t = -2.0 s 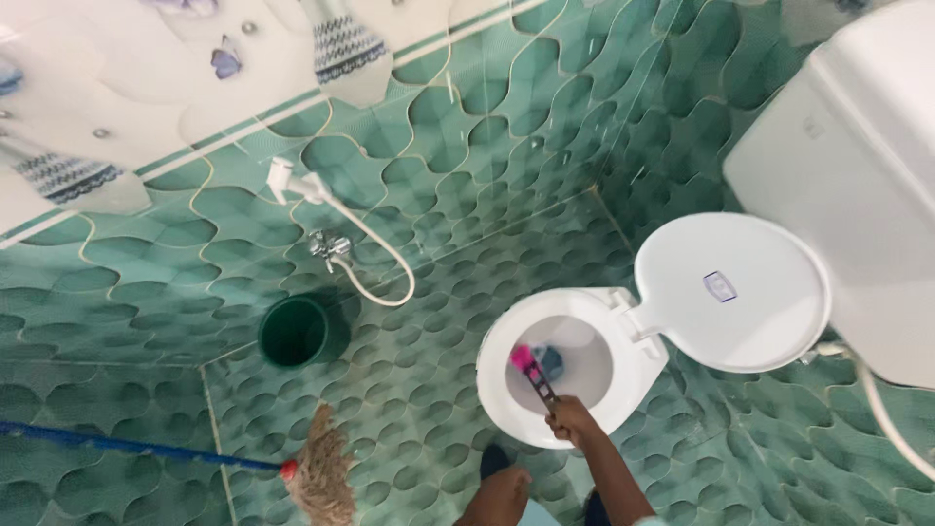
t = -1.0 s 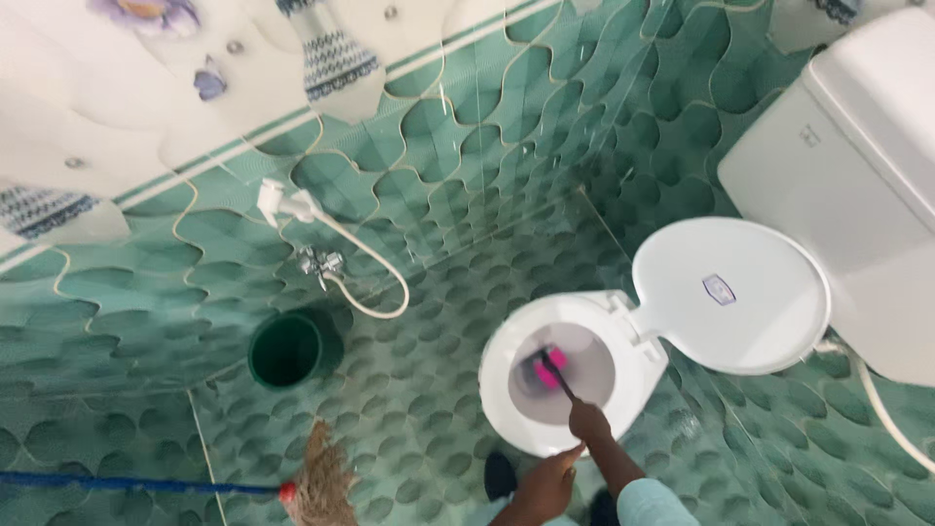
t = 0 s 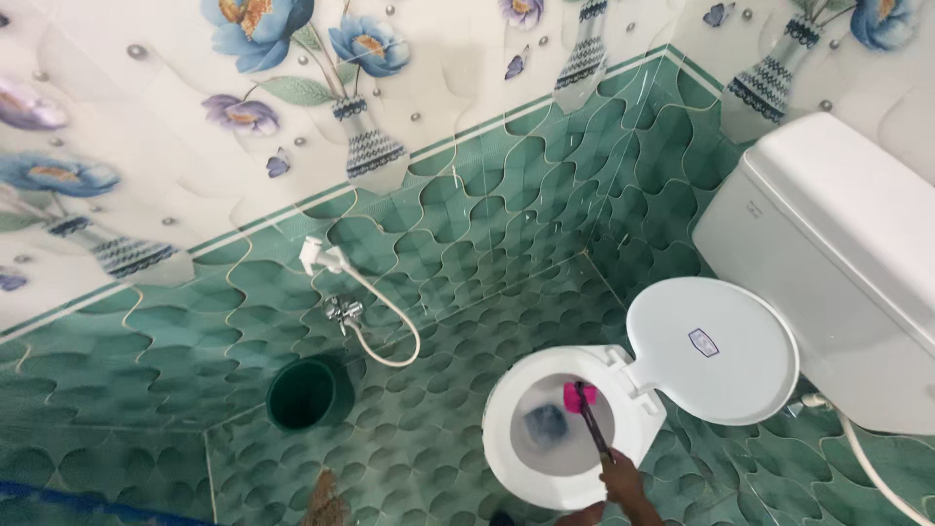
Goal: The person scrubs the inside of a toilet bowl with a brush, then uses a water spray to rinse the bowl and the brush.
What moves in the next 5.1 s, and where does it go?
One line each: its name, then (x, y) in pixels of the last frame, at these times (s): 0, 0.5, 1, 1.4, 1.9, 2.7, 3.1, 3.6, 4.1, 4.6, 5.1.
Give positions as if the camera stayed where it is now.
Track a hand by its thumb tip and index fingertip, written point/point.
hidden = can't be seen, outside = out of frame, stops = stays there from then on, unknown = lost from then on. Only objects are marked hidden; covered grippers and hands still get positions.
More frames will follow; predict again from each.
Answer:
toilet brush with pink bristles and black handle: (593, 425) (567, 463) (559, 458) (523, 483) outside (616, 478) (581, 428) (540, 463) (553, 470) (542, 465) (511, 501)
white hand sprayer with hose: (321, 257) (321, 257) (321, 257) (321, 257) (321, 257) (321, 257) (321, 257) (321, 257) (321, 257) (321, 257) (327, 238)
left hand: (601, 495)/(607, 476) outside/(622, 525) outside outside outside outside (581, 484)/(604, 477) (554, 516)/(588, 510) (498, 512)/(523, 510) (359, 328)/(361, 326) (344, 246)/(334, 244)
right hand: (598, 451)/(595, 446) (575, 471)/(581, 471) (580, 472)/(569, 476) outside/(544, 515) outside outside/(634, 519) (593, 464)/(609, 448) (577, 511)/(574, 486) (572, 506)/(576, 522) (533, 504)/(526, 504) outside

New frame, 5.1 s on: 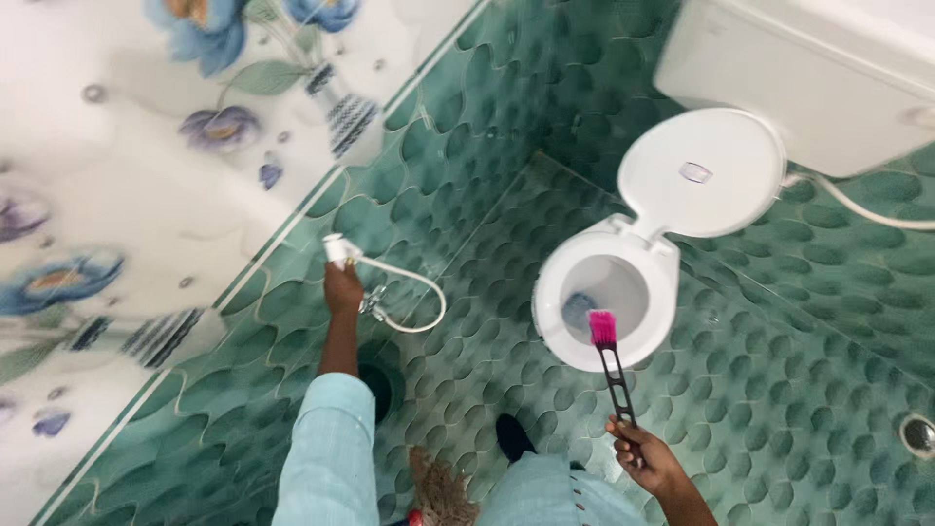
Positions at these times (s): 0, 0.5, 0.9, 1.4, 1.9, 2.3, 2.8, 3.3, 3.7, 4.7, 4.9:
toilet brush with pink bristles and black handle: (615, 378) (639, 400) (646, 420) (635, 423) (602, 413) (598, 421) (597, 417) (600, 419) (608, 411) (616, 412) (618, 405)
white hand sprayer with hose: (339, 251) (520, 325) (566, 429) (546, 434) (538, 425) (535, 409) (538, 408) (540, 404) (545, 396) stops
left hand: (350, 255)/(338, 258) (503, 328)/(506, 326) (552, 420)/(544, 415) (542, 423)/(530, 422) (539, 413)/(529, 415) (537, 397)/(526, 401) (544, 396)/(529, 399) (546, 391)/(529, 394) (549, 381)/(528, 388) (548, 376)/(528, 384) (547, 380)/(525, 391)
right hand: (619, 420)/(607, 417) (635, 444)/(625, 438) (646, 466)/(634, 457) (635, 473)/(624, 465) (595, 459)/(586, 452) (584, 465)/(578, 456) (585, 466)/(577, 458) (588, 464)/(580, 454) (595, 456)/(586, 447) (605, 449)/(595, 441) (605, 442)/(597, 436)

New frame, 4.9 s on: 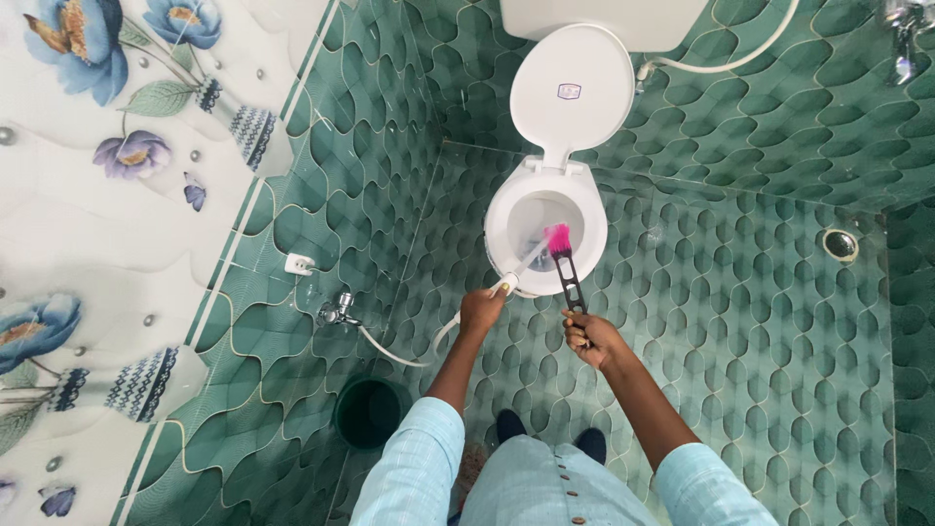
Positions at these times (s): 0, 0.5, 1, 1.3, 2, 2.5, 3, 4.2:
toilet brush with pink bristles and black handle: (570, 281) (567, 280) (565, 272) (576, 277) (578, 273) (575, 262) (582, 253) (570, 258)
right hand: (572, 314)/(565, 313) (570, 312)/(564, 310) (570, 311)/(562, 307) (577, 309)/(568, 305) (581, 308)/(572, 304) (588, 305)/(594, 298) (598, 291)/(602, 287) (575, 290)/(578, 296)

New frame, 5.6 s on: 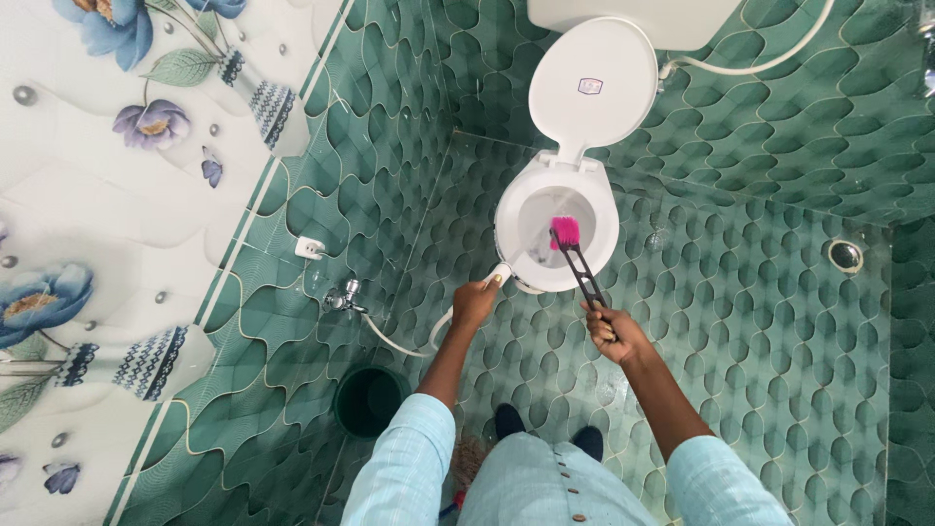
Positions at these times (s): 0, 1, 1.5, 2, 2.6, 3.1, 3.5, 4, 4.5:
toilet brush with pink bristles and black handle: (583, 275) (691, 324) (783, 466) (791, 478) (788, 459) (744, 425) (696, 345) (743, 373) (783, 408)
white hand sprayer with hose: (494, 279) (482, 284) (476, 288) (478, 295) (475, 298) (462, 306) (464, 319) (496, 364) (529, 373)
left hand: (498, 278)/(490, 296) (483, 284)/(474, 304) (479, 288)/(468, 308) (483, 293)/(472, 312) (478, 298)/(467, 316) (464, 308)/(456, 329) (465, 322)/(458, 342) (503, 364)/(494, 378) (537, 378)/(524, 394)
right hand: (595, 304)/(583, 304) (685, 380)/(678, 375) (753, 485)/(755, 497) (762, 493)/(758, 504) (763, 481)/(754, 479) (724, 448)/(718, 451) (697, 401)/(684, 393) (757, 416)/(744, 414) (794, 452)/(781, 448)

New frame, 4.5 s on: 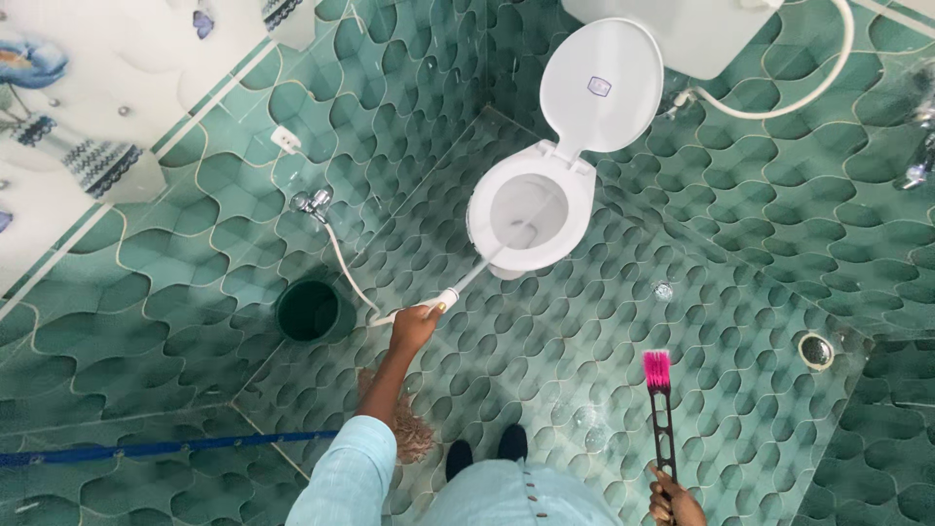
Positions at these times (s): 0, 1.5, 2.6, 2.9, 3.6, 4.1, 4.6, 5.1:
toilet brush with pink bristles and black handle: (662, 425) (657, 511) (652, 492) (654, 492) (648, 486) (652, 497) (648, 496) (634, 476)
white hand sprayer with hose: (438, 302) (420, 314) (368, 289) (356, 311) (394, 337) (421, 328) (407, 309) (396, 314)
left hand: (442, 308)/(428, 321) (423, 319)/(415, 321) (369, 291)/(357, 306) (359, 312)/(351, 323) (398, 343)/(388, 350) (421, 335)/(409, 342) (408, 313)/(397, 325) (394, 318)/(385, 333)
right hand: (655, 465)/(646, 461) outside outside outside outside outside outside (616, 522)/(606, 513)

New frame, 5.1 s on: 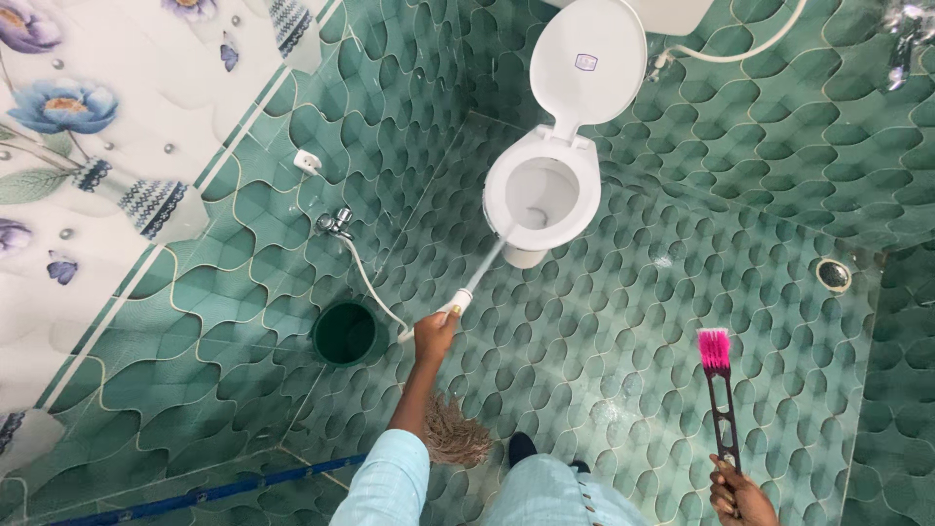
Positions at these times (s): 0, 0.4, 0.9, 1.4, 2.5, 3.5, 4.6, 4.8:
toilet brush with pink bristles and black handle: (722, 408) (722, 406) (733, 412) (715, 401) (712, 329) (723, 238) (534, 170) (511, 162)
white hand sprayer with hose: (456, 305) (442, 307) (450, 331) (480, 321) (469, 286) (521, 241) (418, 190) (378, 160)
left hand: (456, 309)/(448, 326) (444, 310)/(438, 327) (453, 335)/(443, 350) (483, 328)/(472, 339) (473, 290)/(465, 303) (527, 244)/(518, 255) (431, 195)/(408, 189) (390, 167)/(368, 153)
right hand: (717, 455)/(704, 450) (717, 453)/(704, 448) (726, 457)/(711, 453) (708, 445)/(695, 440) (708, 368)/(697, 366) (734, 268)/(724, 270) (552, 197)/(548, 201) (529, 190)/(525, 193)

